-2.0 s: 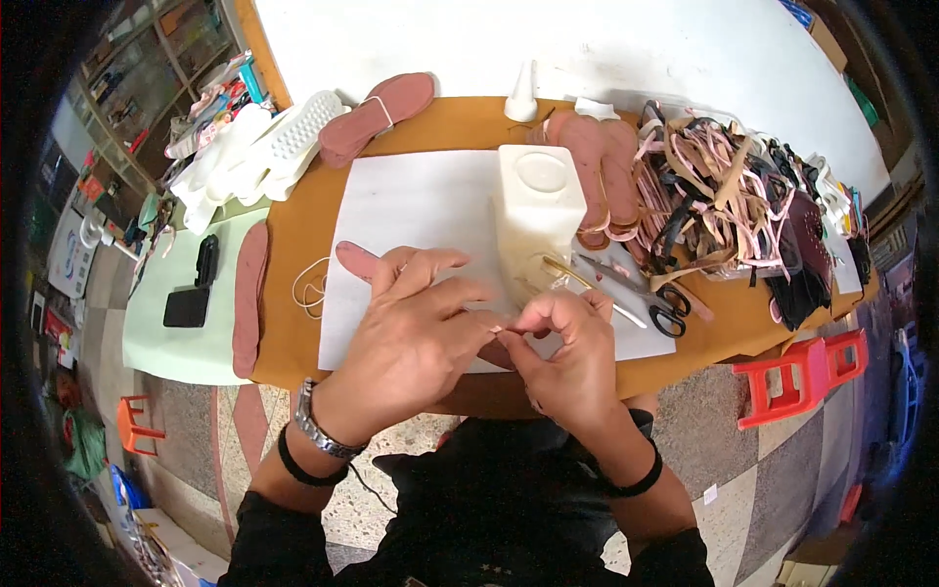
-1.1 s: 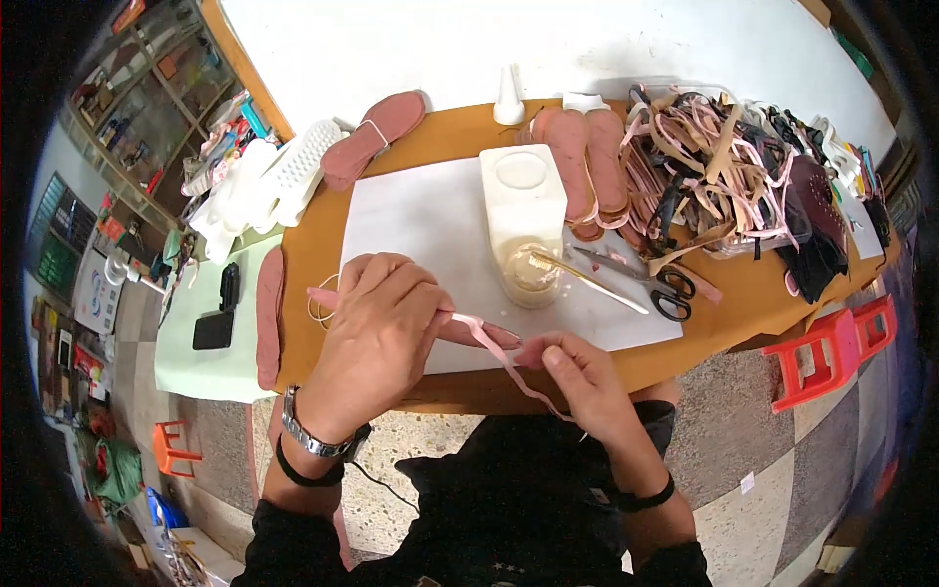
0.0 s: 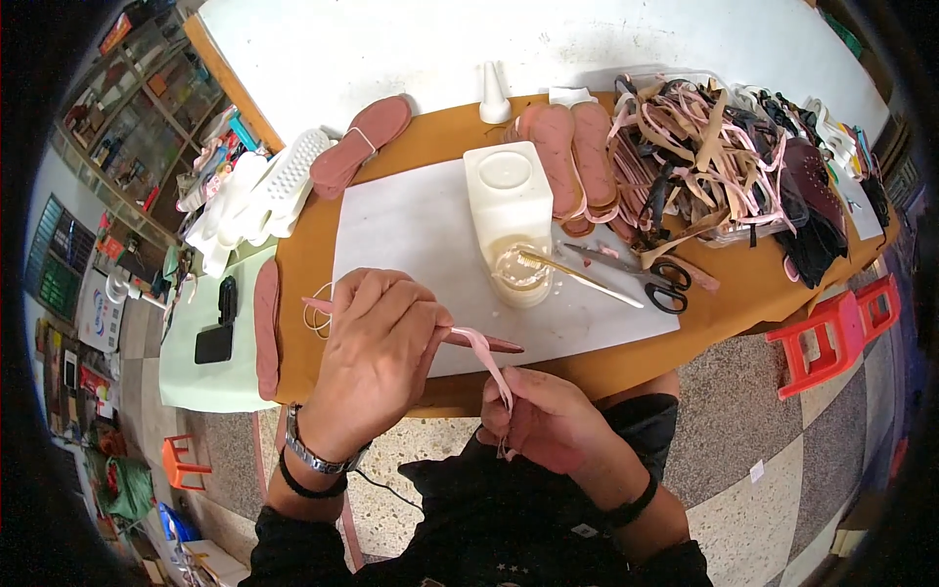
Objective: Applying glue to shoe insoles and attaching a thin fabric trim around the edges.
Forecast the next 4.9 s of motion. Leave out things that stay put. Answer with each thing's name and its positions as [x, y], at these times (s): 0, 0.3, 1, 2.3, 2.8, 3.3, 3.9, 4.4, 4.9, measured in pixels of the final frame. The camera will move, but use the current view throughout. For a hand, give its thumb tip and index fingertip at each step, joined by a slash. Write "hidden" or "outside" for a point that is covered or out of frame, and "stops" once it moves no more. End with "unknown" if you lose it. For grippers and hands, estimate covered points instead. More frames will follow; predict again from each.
reddish-brown insole: [458, 339] [456, 343] [466, 355] [470, 349] stops
pink fabric trim strip: [496, 371] [500, 373] [519, 358] [523, 350] stops
right hand: [518, 367]/[488, 394] [516, 374]/[506, 384] [550, 359]/[553, 361] [550, 356]/[546, 363] [552, 348]/[551, 342] [558, 348]/[557, 354] [557, 346]/[557, 347] [543, 361]/[543, 355] [541, 361]/[545, 357]

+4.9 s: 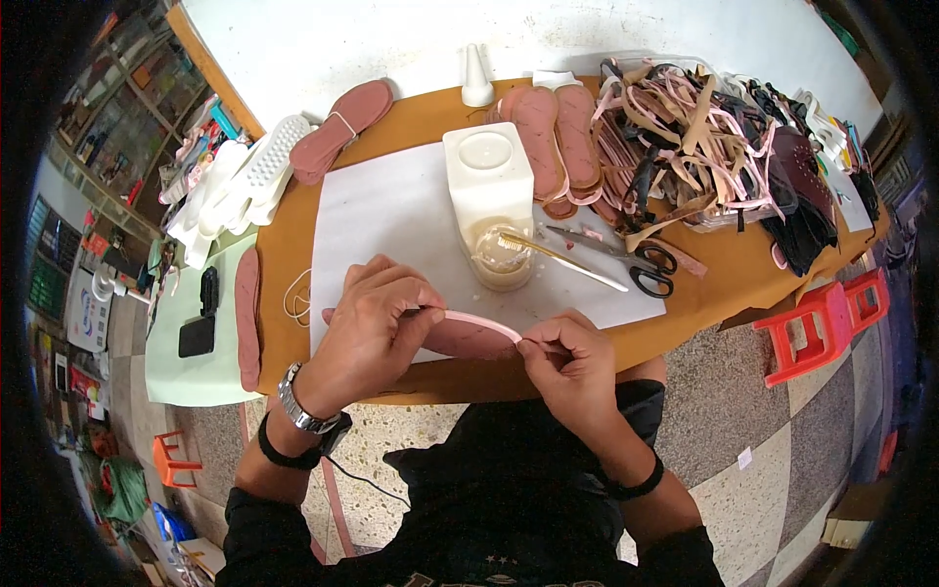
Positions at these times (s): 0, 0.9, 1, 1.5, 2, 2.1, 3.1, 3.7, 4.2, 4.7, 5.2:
reddish-brown insole: [455, 338] [483, 356] [475, 357] [453, 353] [393, 373] [391, 376] [397, 371] [399, 373] [396, 370] [406, 373] [407, 377]
pink fabric trim strip: [502, 330] [504, 350] [505, 349] [495, 340] [488, 334] [484, 329] [482, 327] stops
left hand: [435, 316]/[432, 312] [479, 347]/[477, 339] [469, 342]/[466, 333] [446, 331]/[450, 322] [413, 317]/[413, 315] [412, 313]/[413, 314] [412, 310]/[410, 315] [413, 314]/[412, 319] [411, 308]/[408, 314] [422, 317]/[421, 321] [426, 318]/[426, 322]
right hand: [523, 346]/[528, 342] [518, 349]/[522, 347] [529, 344]/[527, 339] [525, 347]/[511, 353] [511, 362]/[506, 338] [516, 352]/[509, 330] [528, 338]/[507, 329] [521, 343]/[510, 332] [537, 344]/[517, 328] [519, 344]/[513, 341] [513, 336]/[507, 328]

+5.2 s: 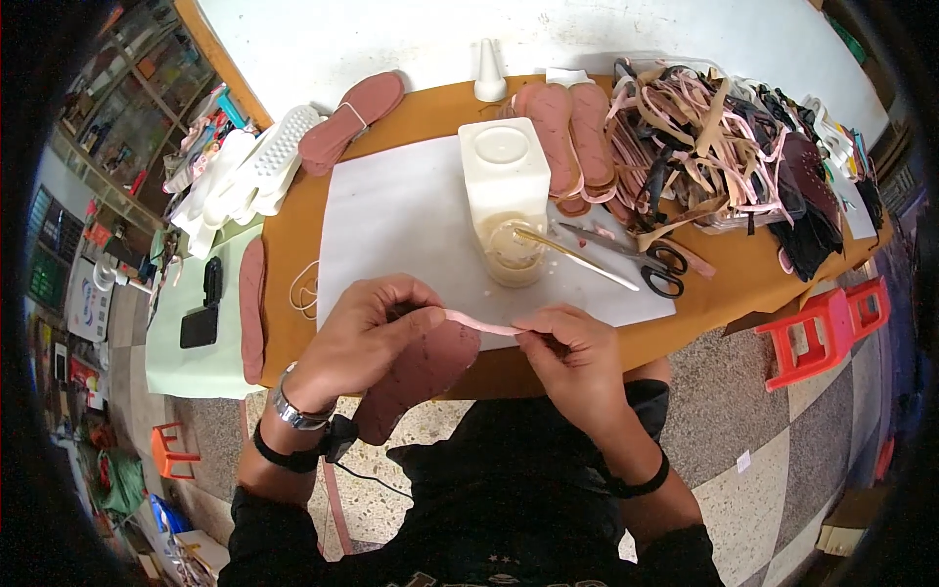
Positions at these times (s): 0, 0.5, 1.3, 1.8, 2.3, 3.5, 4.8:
reddish-brown insole: [418, 373] [422, 375] [432, 382] [433, 381] [435, 386] [441, 377] [444, 365]
pink fabric trim strip: [489, 327] [488, 328] [505, 332] [502, 332] [502, 337] [505, 320] [509, 315]
left hand: [440, 313]/[439, 317] [445, 319]/[442, 325] [456, 321]/[458, 329] [459, 323]/[459, 330] [461, 329]/[462, 336] [465, 312]/[468, 321] [456, 295]/[463, 302]
right hand: [526, 333]/[521, 325] [520, 337]/[510, 325] [536, 344]/[523, 331] [534, 340]/[521, 329] [523, 340]/[521, 332] [523, 340]/[527, 348] [543, 317]/[522, 329]

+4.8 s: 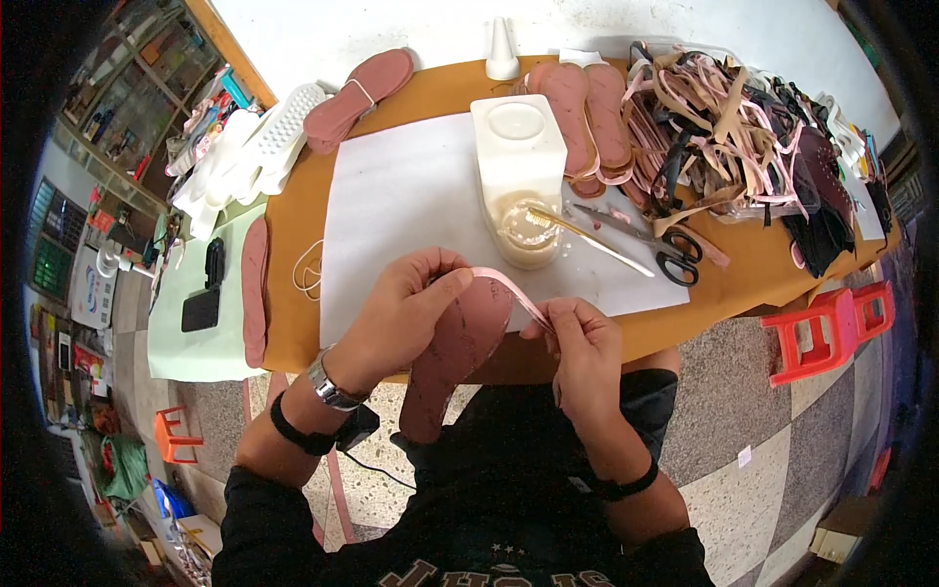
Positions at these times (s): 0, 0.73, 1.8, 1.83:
right hand: [556, 301]/[533, 313] [538, 322]/[521, 340] stops

